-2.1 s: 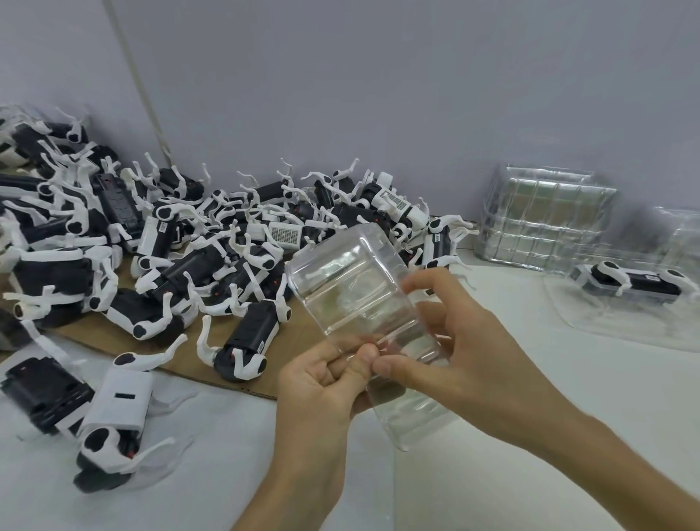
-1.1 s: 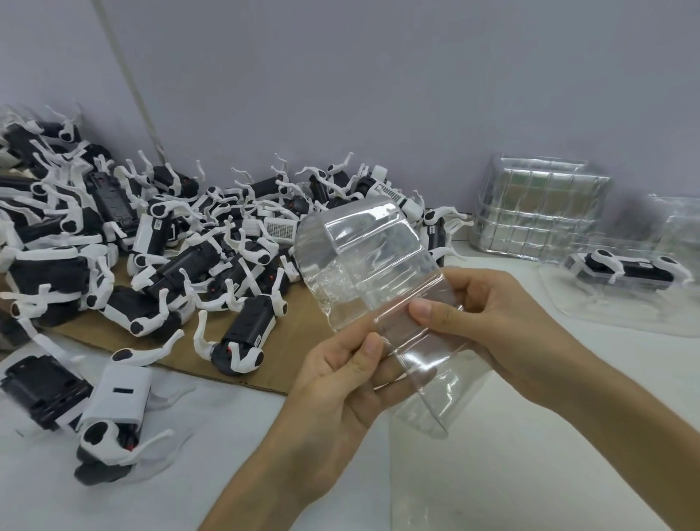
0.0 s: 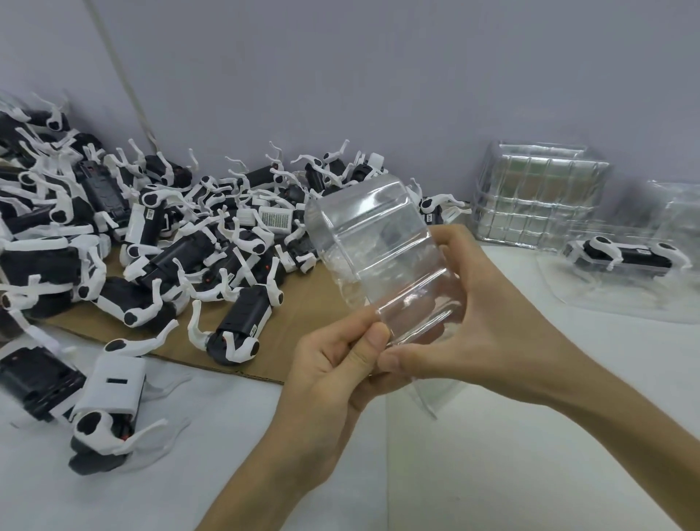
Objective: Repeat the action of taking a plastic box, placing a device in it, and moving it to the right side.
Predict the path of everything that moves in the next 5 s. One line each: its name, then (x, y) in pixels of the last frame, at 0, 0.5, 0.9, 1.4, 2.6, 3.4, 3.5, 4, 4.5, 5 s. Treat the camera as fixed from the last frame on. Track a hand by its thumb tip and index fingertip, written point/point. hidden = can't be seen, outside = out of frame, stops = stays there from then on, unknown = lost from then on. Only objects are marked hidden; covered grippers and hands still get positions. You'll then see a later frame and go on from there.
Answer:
clear plastic tray: (388, 307) (385, 310) (376, 323) (366, 312) (441, 351) (434, 330) (438, 335) (431, 349) (421, 359) (421, 311)
ribbed clear plastic lid: (385, 263) (382, 263) (373, 276) (363, 290) (685, 123) (569, 142) stops
left hand: (386, 327)/(416, 307) (384, 331)/(408, 289) (390, 341)/(417, 309) (379, 337)/(395, 322) (380, 373)/(393, 378) (414, 394)/(424, 395) (411, 393)/(422, 391) (375, 353)/(378, 320) (362, 330)/(367, 303) (354, 317)/(376, 309)
right hand: (378, 362)/(397, 249) (380, 353)/(409, 201) (404, 368)/(401, 209) (397, 344)/(365, 235) (644, 187)/outside (484, 244)/(463, 234) (463, 299)/(443, 265) (469, 298)/(451, 221) (429, 352)/(412, 331) (427, 328)/(436, 288)

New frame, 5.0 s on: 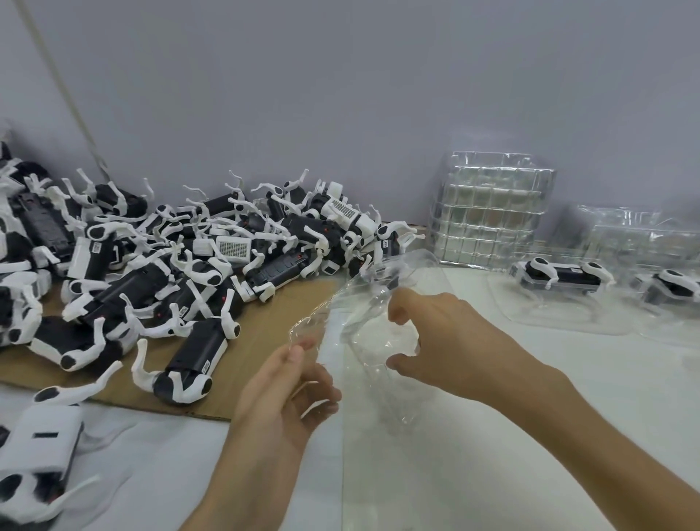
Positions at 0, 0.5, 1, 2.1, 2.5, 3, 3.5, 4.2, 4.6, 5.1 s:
clear plastic tray: (372, 339) (374, 351) (388, 381) (432, 415) (434, 416) (438, 419) (439, 420) (441, 436) (441, 438) (429, 431)
black and white robot dog: (388, 254) (388, 254) (388, 254) (400, 268) (413, 267) (403, 291) (421, 279) (447, 314) (446, 310) (417, 358)
left hand: (303, 350)/(326, 341) (300, 354)/(322, 348) (337, 363)/(305, 322) (349, 393)/(355, 371) (360, 383)/(356, 368) (348, 391)/(357, 373) (347, 390)/(357, 374) (346, 391)/(359, 375) (345, 389)/(357, 370) (343, 386)/(344, 363)
right hand: (380, 355)/(388, 315) (382, 359)/(378, 338) (392, 282)/(390, 282) (422, 279)/(432, 263) (442, 275)/(436, 267) (429, 278)/(430, 287) (422, 307)/(429, 269) (437, 280)/(430, 284) (435, 308)/(439, 300) (428, 362)/(396, 339)

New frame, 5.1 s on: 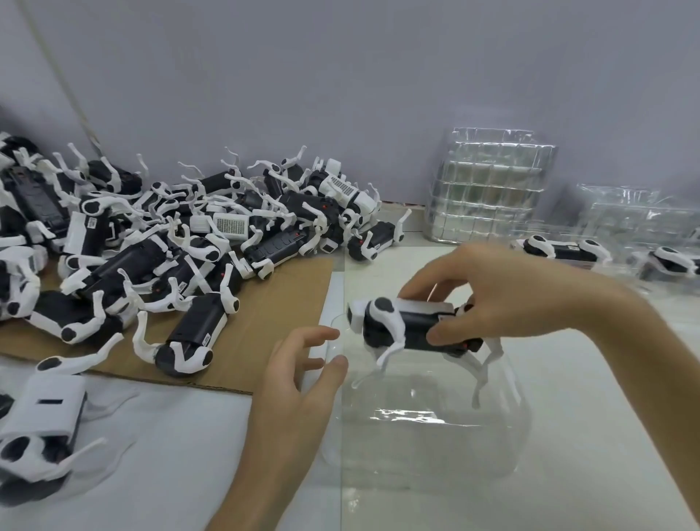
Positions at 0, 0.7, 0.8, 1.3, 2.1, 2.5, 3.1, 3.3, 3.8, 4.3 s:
clear plastic tray: (427, 394) (396, 377) (392, 370) (417, 370) (697, 374) outside (695, 351) (675, 351) stops
black and white robot dog: (416, 326) (390, 343) (384, 339) (408, 348) (699, 349) outside (698, 325) (679, 326) stops
clear tray packed with a robot dog: (561, 252) (561, 252) (561, 252) (561, 252) (561, 252) (561, 252) (561, 252) (561, 252) (563, 253) (600, 258)
left hand: (342, 356)/(343, 333) (363, 363)/(339, 329) (369, 363)/(339, 327) (328, 348)/(354, 331) (325, 351)/(347, 349) (329, 354)/(344, 353) (359, 392)/(366, 365) (363, 395)/(369, 365) (364, 395)/(371, 364) (365, 402)/(371, 362)
right hand: (426, 331)/(395, 309) (416, 340)/(393, 340) (392, 327)/(356, 305) (364, 399)/(365, 317) (607, 357)/(574, 309) (625, 344)/(599, 298) (608, 336)/(582, 303) (589, 332)/(574, 284) (490, 275)/(487, 240) (524, 275)/(525, 249)

